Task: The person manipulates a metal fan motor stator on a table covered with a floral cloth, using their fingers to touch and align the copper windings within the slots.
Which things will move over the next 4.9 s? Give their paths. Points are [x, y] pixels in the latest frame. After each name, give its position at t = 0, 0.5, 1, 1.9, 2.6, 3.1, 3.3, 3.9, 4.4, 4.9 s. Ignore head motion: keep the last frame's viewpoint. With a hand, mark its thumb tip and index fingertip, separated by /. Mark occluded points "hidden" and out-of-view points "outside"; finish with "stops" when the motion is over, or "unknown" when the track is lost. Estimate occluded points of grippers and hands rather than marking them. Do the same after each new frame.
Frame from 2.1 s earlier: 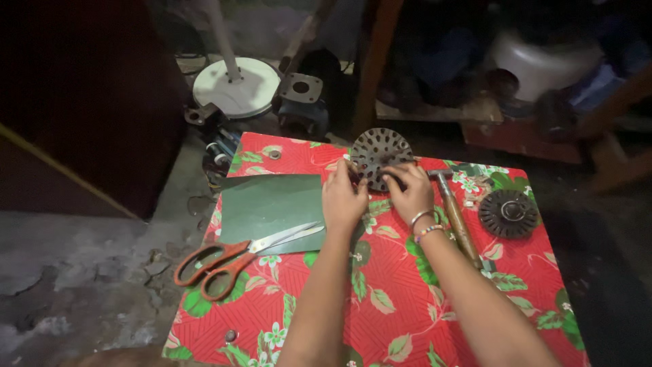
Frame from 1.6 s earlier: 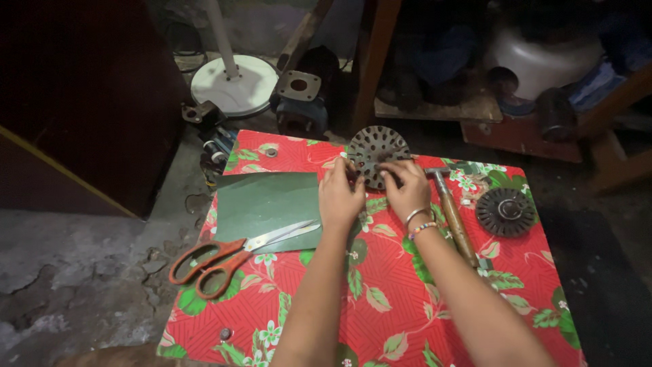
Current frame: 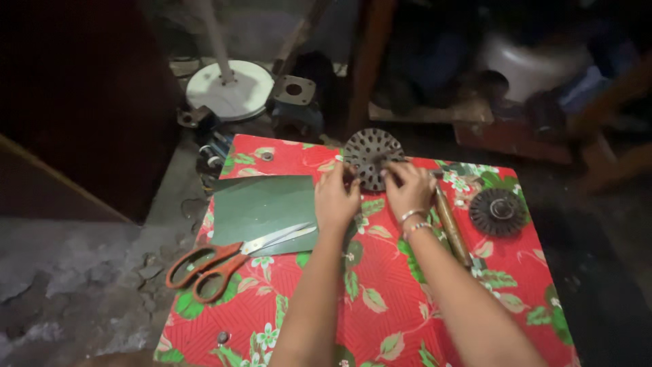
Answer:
left hand: [358, 182]/[351, 176] [358, 183]/[349, 176] [360, 183]/[351, 176] [359, 183]/[353, 177] [360, 183]/[353, 176] [360, 182]/[353, 177] [361, 183]/[352, 178] [364, 182]/[342, 157] stops
right hand: [383, 177]/[385, 170] [383, 179]/[383, 173] [392, 177]/[386, 171] [386, 176]/[395, 165] [389, 180]/[380, 167] [375, 184]/[371, 174] [374, 180]/[376, 172] [380, 174]/[382, 169] stops

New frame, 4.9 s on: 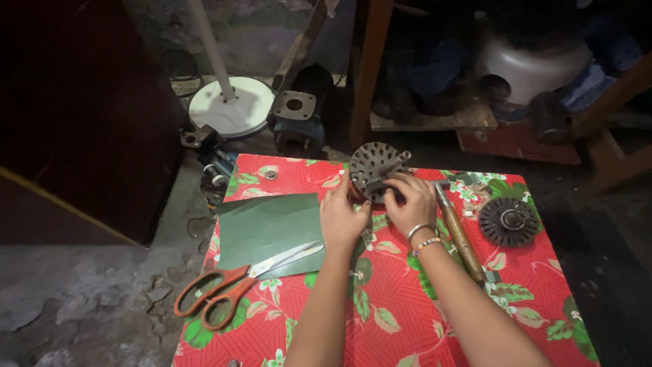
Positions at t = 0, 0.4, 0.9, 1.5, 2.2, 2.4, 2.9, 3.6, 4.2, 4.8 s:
left hand: [369, 204]/[345, 168] [377, 207]/[343, 167] [377, 206]/[343, 165] [379, 205]/[343, 165] [367, 194]/[349, 185] [357, 184]/[351, 193] [354, 192]/[338, 165] [354, 186]/[334, 173] [356, 191]/[340, 171] [359, 189]/[342, 169]

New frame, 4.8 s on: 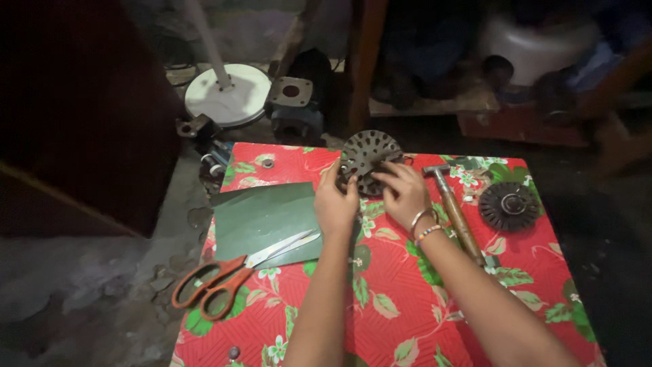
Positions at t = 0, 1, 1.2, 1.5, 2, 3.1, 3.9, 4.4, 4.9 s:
thin dark strip: [380, 167] [394, 165] [396, 164] [394, 163] [394, 161] [399, 162] [399, 164] [394, 168] [393, 166]
left hand: [354, 178]/[338, 158] [357, 177]/[339, 154] [355, 179]/[338, 156] [355, 179]/[338, 158] [360, 179]/[339, 156] [381, 203]/[335, 149] [382, 228]/[344, 160] stops
right hand: [391, 186]/[379, 174] [400, 185]/[384, 178] [397, 186]/[381, 179] [405, 180]/[387, 170] [402, 185]/[385, 171] [384, 201]/[383, 173] [392, 197]/[382, 178] [388, 204]/[379, 184] [388, 196]/[391, 170]

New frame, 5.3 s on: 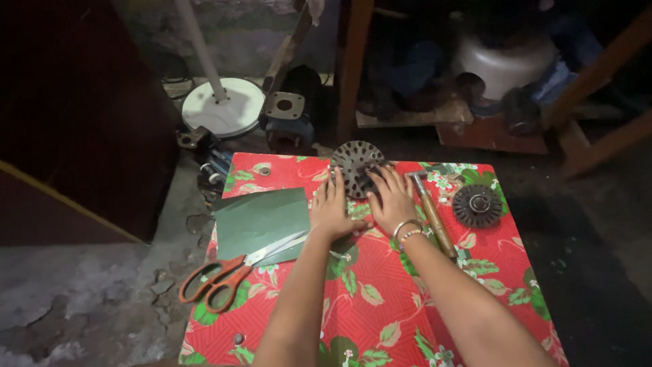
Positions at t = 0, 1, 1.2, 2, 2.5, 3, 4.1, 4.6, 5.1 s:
thin dark strip: [370, 174] [369, 181] [379, 165] [375, 166] [374, 173] [375, 179] [376, 166] [380, 162] [369, 175]
right hand: [369, 195]/[371, 173] [374, 198]/[359, 182] [381, 192]/[369, 174] [383, 190]/[372, 178] [371, 194]/[368, 182] [381, 195]/[370, 185] [378, 193]/[368, 176] [379, 192]/[369, 181] [376, 197]/[365, 180]

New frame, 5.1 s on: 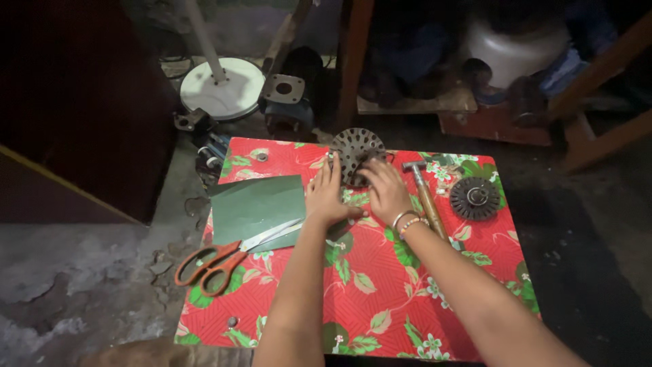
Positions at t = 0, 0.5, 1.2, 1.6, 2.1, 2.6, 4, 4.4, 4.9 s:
thin dark strip: [367, 165] [378, 153] [374, 165] [385, 161] [364, 175] [361, 169] [358, 172] [358, 169] [363, 165]
right hand: [373, 187]/[363, 170] [374, 184]/[365, 165] [384, 179]/[378, 159] [389, 169]/[385, 162] [371, 184]/[366, 168] [368, 182]/[368, 162] [382, 183]/[371, 167] [378, 187]/[367, 172] [382, 182]/[373, 166]

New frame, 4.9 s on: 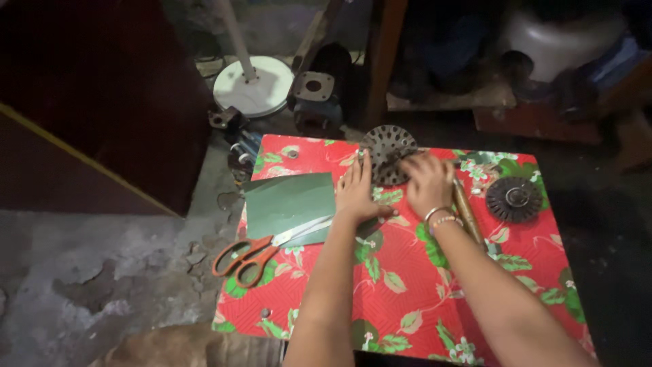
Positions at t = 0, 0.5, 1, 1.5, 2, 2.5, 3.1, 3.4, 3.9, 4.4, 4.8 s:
right hand: [415, 177]/[405, 161] [414, 182]/[402, 167] [409, 183]/[400, 163] [409, 180]/[399, 165] [413, 172]/[408, 156] [399, 183]/[395, 164] [403, 174]/[402, 158] [399, 176]/[401, 158] [398, 176]/[401, 158] [395, 181]/[396, 162] [395, 174]/[396, 157]

